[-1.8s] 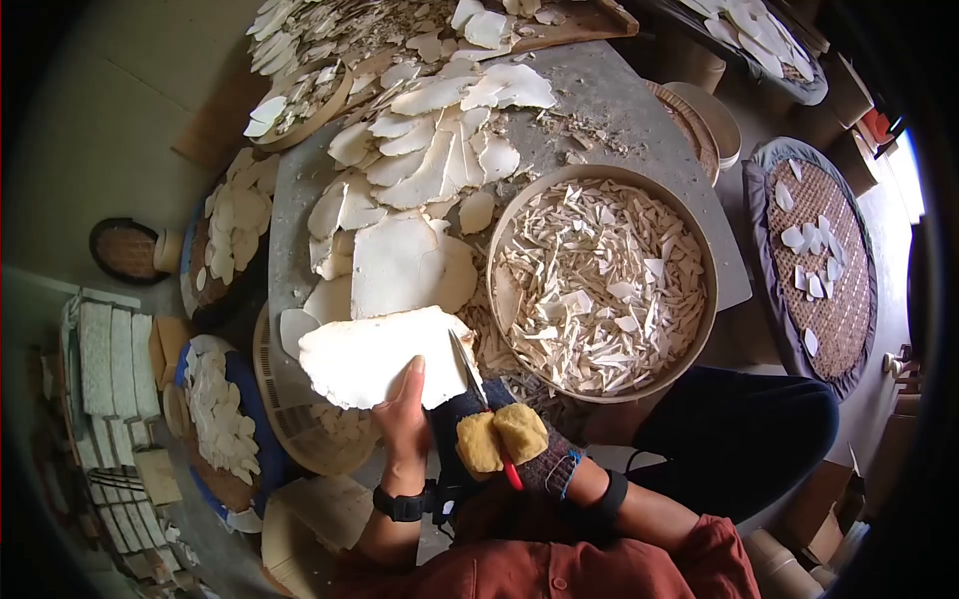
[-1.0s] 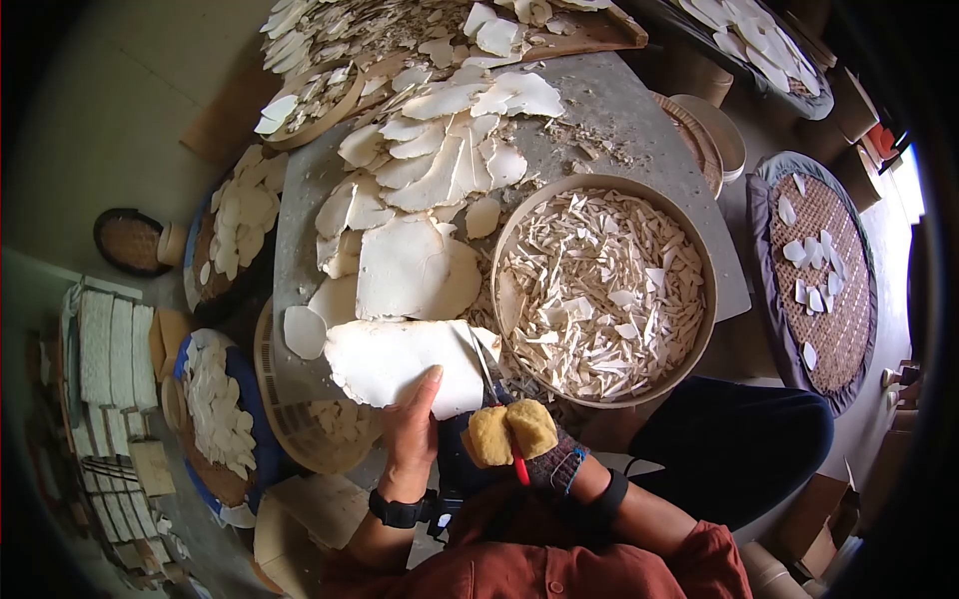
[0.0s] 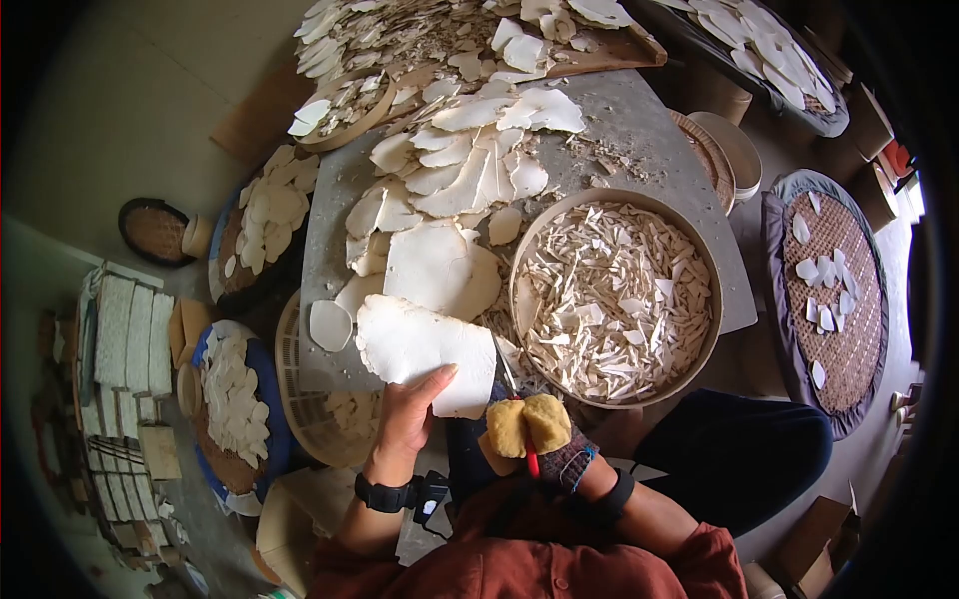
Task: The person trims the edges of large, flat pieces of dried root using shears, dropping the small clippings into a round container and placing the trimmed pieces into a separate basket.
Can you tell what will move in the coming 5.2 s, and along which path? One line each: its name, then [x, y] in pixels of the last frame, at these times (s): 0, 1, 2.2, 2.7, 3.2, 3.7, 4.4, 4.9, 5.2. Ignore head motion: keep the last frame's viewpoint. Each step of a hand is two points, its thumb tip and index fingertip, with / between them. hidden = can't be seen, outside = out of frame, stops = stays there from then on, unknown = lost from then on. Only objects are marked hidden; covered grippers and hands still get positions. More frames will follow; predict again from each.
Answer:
red shears with yellow padded handles: [518, 401] [526, 416] [535, 412] [529, 409] [501, 385] [482, 377] [475, 401] [529, 402] [544, 412]
oblong white root slice: [427, 353] [463, 351] [453, 350] [451, 344] [439, 331] [421, 334] [410, 361] [453, 356] [474, 351]
small tapered white root slice: hidden hidden hidden [507, 316] [495, 311] [480, 311] stops
left hand: [450, 374]/[443, 349] [464, 371]/[419, 325] [451, 389]/[434, 327] [437, 365]/[403, 328] [424, 352]/[399, 314] [410, 348]/[387, 313] [408, 379]/[388, 334] [441, 371]/[414, 326] [465, 361]/[449, 322]
right hand: [499, 442]/[488, 420] [508, 451]/[495, 433] [529, 442]/[510, 424] [520, 447]/[504, 433] [490, 438]/[478, 406] [474, 410]/[461, 394] [481, 390]/[472, 404] [517, 441]/[502, 426] [531, 453]/[519, 438]

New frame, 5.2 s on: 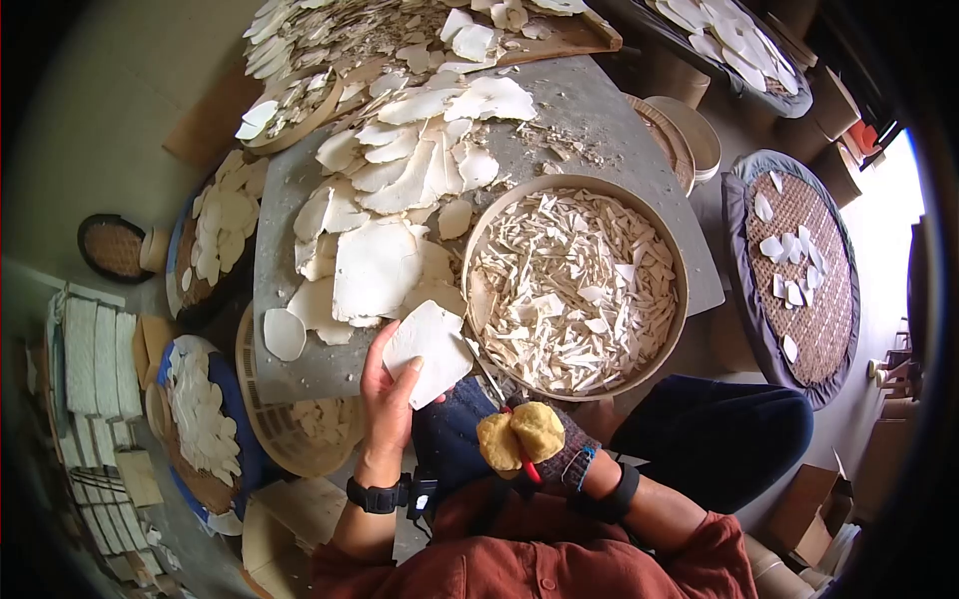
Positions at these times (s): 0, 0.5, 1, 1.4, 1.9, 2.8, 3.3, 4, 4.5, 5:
red shears with yellow padded handles: [508, 410] [508, 408] [505, 409] [454, 461] [514, 428] [499, 410] [494, 399] [499, 410] [495, 427] [495, 405]
oblong white root slice: [429, 352] [440, 364] [435, 381] [138, 436] hidden hidden hidden hidden hidden hidden
small tapered white root slice: [437, 298] [437, 298] [437, 298] [437, 298] [390, 315] [432, 343] [442, 346] [444, 375] [411, 351] [433, 358]
left hand: [420, 363]/[401, 323] [431, 371]/[415, 331] [420, 388]/[409, 347] [315, 365]/[319, 357] [385, 331]/[381, 319] [434, 358]/[398, 326] [435, 359]/[416, 320] [440, 387]/[436, 346] [404, 356]/[377, 337] [426, 362]/[408, 328]
right hand: [499, 453]/[484, 438] [497, 456]/[483, 432] [495, 457]/[478, 437] [459, 474]/[458, 469] [529, 427]/[499, 434] [489, 451]/[476, 430] [482, 441]/[465, 424] [482, 436]/[471, 428] [489, 465]/[481, 440] [485, 445]/[472, 424]

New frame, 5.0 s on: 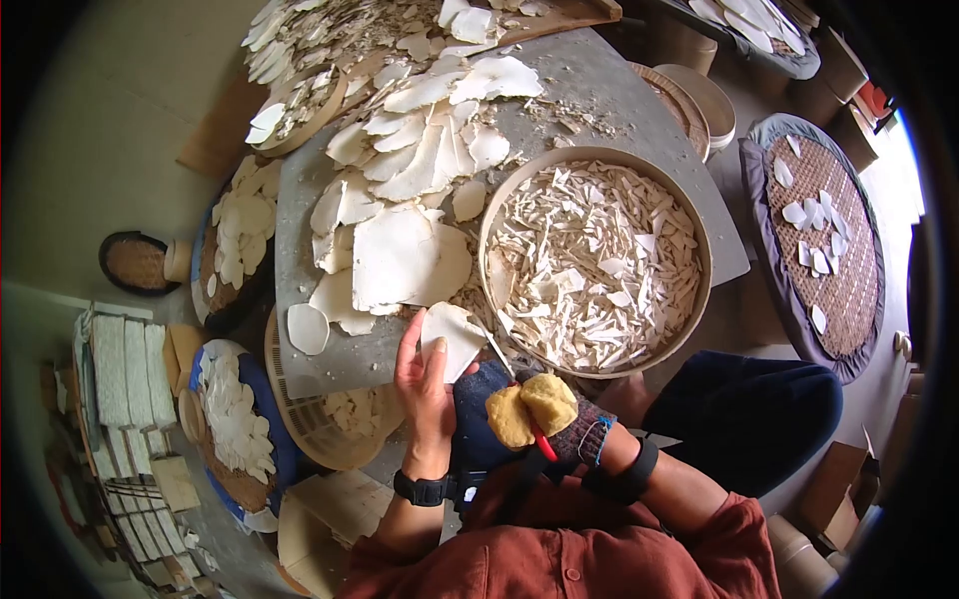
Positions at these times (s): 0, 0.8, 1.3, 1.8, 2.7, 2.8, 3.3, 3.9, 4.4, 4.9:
red shears with yellow padded handles: [518, 386] [530, 399] [557, 423] [548, 417] [457, 354] [442, 354] [481, 378] [526, 397] [522, 389] [529, 385]
small tapered white root slice: [451, 340] [475, 351] [462, 380] [899, 254] hidden hidden hidden hidden hidden hidden
broad squarish white root slice: [394, 258] [394, 258] [394, 258] [394, 258] [400, 263] [404, 272] [360, 274] [430, 301] [393, 331] [451, 352]
left hand: [444, 345]/[425, 311] [466, 350]/[463, 321] [475, 371]/[492, 336] [465, 266]/[447, 239] [363, 288]/[362, 270] [363, 302]/[362, 284] [328, 319]/[319, 311] [426, 336]/[368, 293] [359, 353]/[350, 335] [452, 402]/[390, 372]
right hand: [510, 428]/[496, 406] [520, 435]/[507, 421] [544, 458]/[540, 434] [544, 454]/[544, 438] [449, 371]/[444, 370] [432, 367]/[428, 365] [476, 421]/[469, 401] [524, 435]/[515, 418] [521, 420]/[509, 409] [513, 419]/[503, 398]

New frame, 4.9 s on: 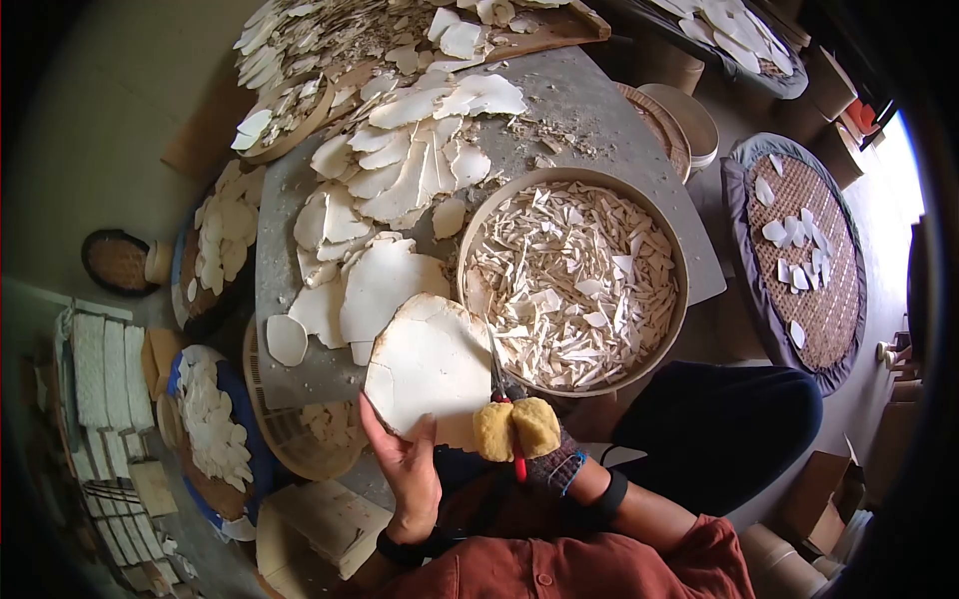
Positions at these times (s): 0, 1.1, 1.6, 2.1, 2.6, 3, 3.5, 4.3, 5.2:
red shears with yellow padded handles: [505, 401] [496, 409] [494, 406] [493, 415] [491, 419] [483, 402] [502, 401] stops
broad squarish white root slice: [429, 368] [411, 380] [398, 375] [394, 368] [371, 343] [379, 355] [368, 340] [409, 356] [419, 369]
left hand: [429, 418]/[369, 388] [409, 418]/[359, 373] [385, 410]/[342, 359] [373, 390]/[343, 337] [351, 361]/[353, 356] [363, 370]/[367, 369] [350, 380]/[332, 350] [409, 382]/[375, 358] [417, 390]/[384, 358]
right hand: [489, 434]/[479, 414] [484, 438]/[472, 430] [487, 440]/[467, 428] [489, 447]/[474, 441] [496, 454]/[479, 441] [477, 447]/[460, 425] [493, 444]/[478, 423] [497, 442]/[484, 426] [488, 435]/[475, 421]

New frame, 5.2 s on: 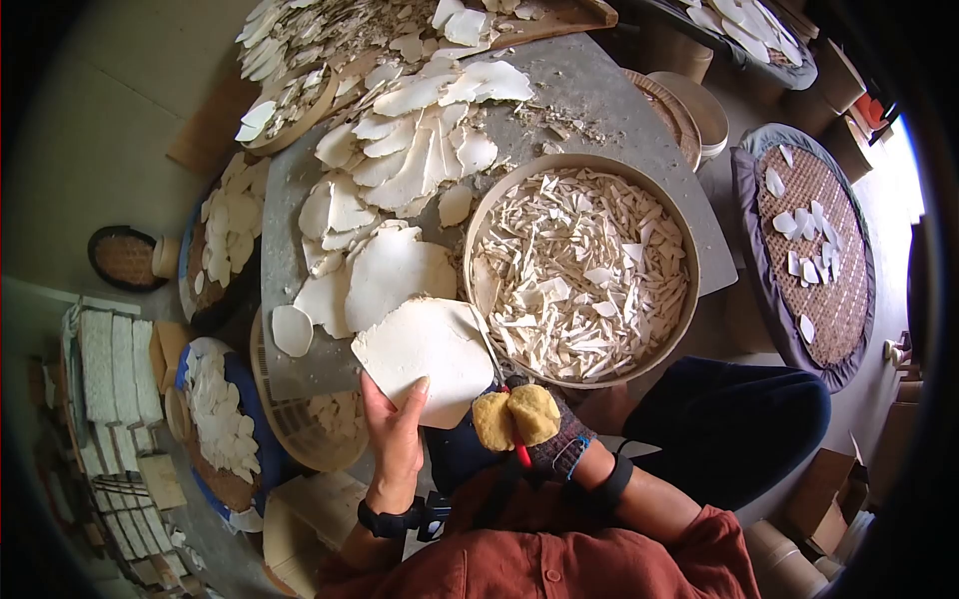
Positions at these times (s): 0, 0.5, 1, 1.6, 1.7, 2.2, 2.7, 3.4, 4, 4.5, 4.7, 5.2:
red shears with yellow padded handles: [506, 392] [506, 385] [508, 402] [506, 403] [502, 394] [505, 399] [518, 405] [510, 417] [486, 455] [503, 453] [499, 423] [473, 398]
broad squarish white root slice: [424, 359] [424, 367] [415, 353] [415, 358] [420, 365] [419, 375] [438, 396] [406, 414] hidden hidden hidden hidden
narrow white root strip: hidden hidden hidden hidden hidden hidden hidden hidden hidden [429, 327] [405, 329] [438, 348]
left hand: [422, 381]/[388, 348] [419, 389]/[391, 347] [394, 370]/[367, 338] [395, 368]/[378, 329] [395, 369]/[380, 328] [399, 376]/[396, 332] [416, 391]/[421, 347] [388, 396]/[402, 358] [407, 324]/[404, 318] [422, 353]/[418, 347] [401, 361]/[399, 351] [423, 368]/[415, 348]
right hand: [494, 427]/[482, 412] [497, 419]/[482, 404] [499, 433]/[488, 419] [498, 445]/[479, 427] [500, 447]/[480, 425] [499, 445]/[480, 427] [510, 444]/[496, 433] [511, 464]/[493, 437] [493, 492]/[480, 459] [503, 463]/[490, 450] [504, 440]/[485, 442] [464, 435]/[449, 404]

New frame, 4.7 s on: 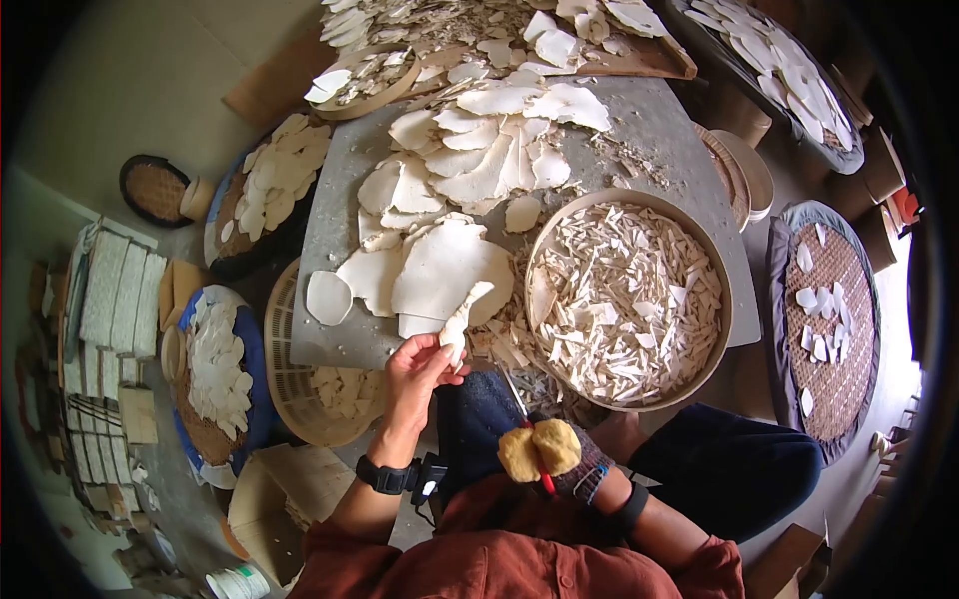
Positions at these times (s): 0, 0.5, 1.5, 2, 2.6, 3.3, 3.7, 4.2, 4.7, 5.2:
red shears with yellow padded handles: [529, 428] [510, 400] [521, 412] [530, 413] [495, 469] [483, 478] [482, 480] [704, 437] [720, 448] [679, 433]
narrow white root strip: [462, 320] [491, 345] [484, 342] [491, 354] hidden hidden hidden hidden hidden hidden
left hand: [452, 350]/[450, 340] [474, 361]/[468, 340] [477, 344]/[471, 329] [484, 348]/[486, 342] [501, 349]/[498, 325] [489, 310]/[450, 249] [477, 313]/[457, 268] [544, 421]/[544, 411] [537, 406]/[536, 397] [546, 423]/[555, 419]
right hand: [530, 445]/[512, 445] [494, 434]/[486, 402] [506, 441]/[497, 428] [514, 455]/[510, 430] [500, 487]/[493, 462] [501, 518]/[487, 486] [499, 514]/[485, 488] [698, 473]/[686, 452] [726, 477]/[713, 463] [668, 465]/[667, 445]

